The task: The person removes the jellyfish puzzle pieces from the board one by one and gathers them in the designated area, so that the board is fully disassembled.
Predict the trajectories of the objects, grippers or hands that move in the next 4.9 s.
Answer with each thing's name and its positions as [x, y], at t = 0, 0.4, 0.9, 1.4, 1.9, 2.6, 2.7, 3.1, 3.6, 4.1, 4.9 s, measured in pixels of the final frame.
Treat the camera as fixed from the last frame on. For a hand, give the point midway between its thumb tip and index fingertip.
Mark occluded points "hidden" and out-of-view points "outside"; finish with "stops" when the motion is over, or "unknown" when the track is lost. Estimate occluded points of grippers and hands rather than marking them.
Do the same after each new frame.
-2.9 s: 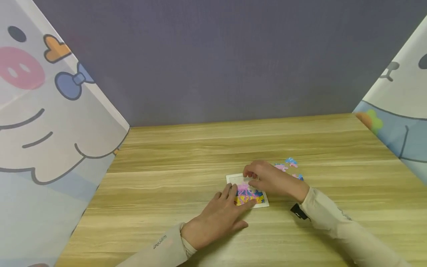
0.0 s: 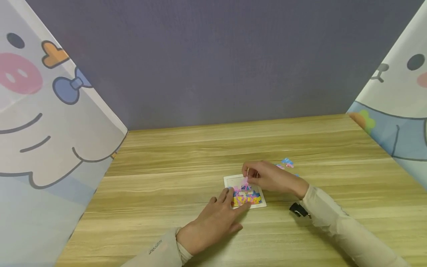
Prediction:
pink and purple puzzle piece: [246, 186] [249, 181] [261, 175] [273, 171] [274, 175] [277, 180] stops
right hand: [247, 182] [252, 177] [263, 173] [277, 168] [279, 172] [280, 177] [279, 178] [278, 179] [278, 178] [278, 179] [273, 179]

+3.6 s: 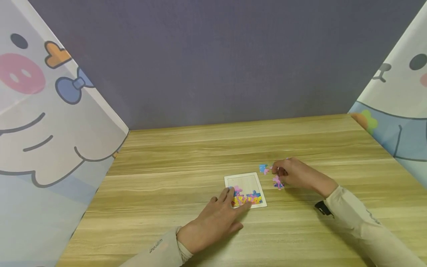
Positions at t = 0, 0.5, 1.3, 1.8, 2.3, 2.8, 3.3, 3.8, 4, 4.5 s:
left hand: [248, 219] [248, 219] [247, 220] [243, 228] [243, 231] [243, 227] [242, 223] [240, 227] stops
right hand: [279, 178] [279, 179] [274, 178] [254, 176] [233, 192] stops

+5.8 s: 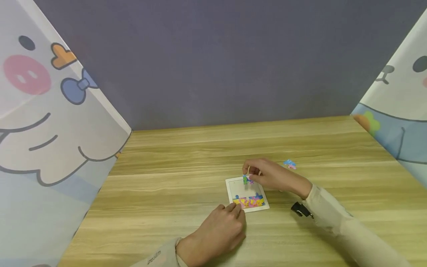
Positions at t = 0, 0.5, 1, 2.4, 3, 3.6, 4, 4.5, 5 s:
green and pink puzzle piece: [248, 180] [258, 184] [264, 184] [268, 187] stops
right hand: [247, 180] [259, 183] [266, 184] [271, 187] [271, 188] [265, 185] [262, 190] [257, 203] [258, 206]

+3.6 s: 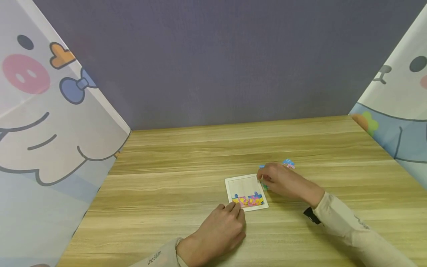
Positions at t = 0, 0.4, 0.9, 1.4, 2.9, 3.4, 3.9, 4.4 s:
blue and yellow corner puzzle piece: [258, 199] [258, 199] [256, 199] [256, 198] [255, 198] [255, 197] [255, 198] [265, 192]
right hand: [263, 184] [260, 189] [256, 202] [256, 205] [258, 201] [259, 200] [258, 200] [266, 195]

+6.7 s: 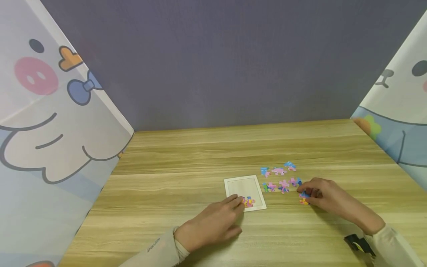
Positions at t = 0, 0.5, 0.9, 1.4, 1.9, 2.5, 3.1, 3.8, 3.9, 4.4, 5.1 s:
left hand: [243, 222] [240, 224] [238, 225] [236, 223] [236, 221] stops
right hand: [304, 201] [305, 201] [305, 201] [293, 188] [256, 190] [246, 202] stops

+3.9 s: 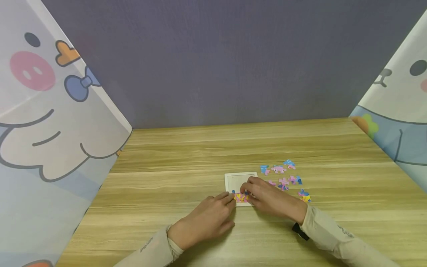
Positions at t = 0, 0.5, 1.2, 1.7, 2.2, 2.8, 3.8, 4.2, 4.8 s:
yellow and pink edge puzzle piece: [244, 198] [244, 198] [244, 198] [246, 195] [252, 193] [269, 185] [279, 191] [287, 196] [286, 199]
right hand: [246, 200] [246, 200] [246, 200] [247, 195] [254, 194] [271, 186] [282, 193] [289, 197] [289, 200]

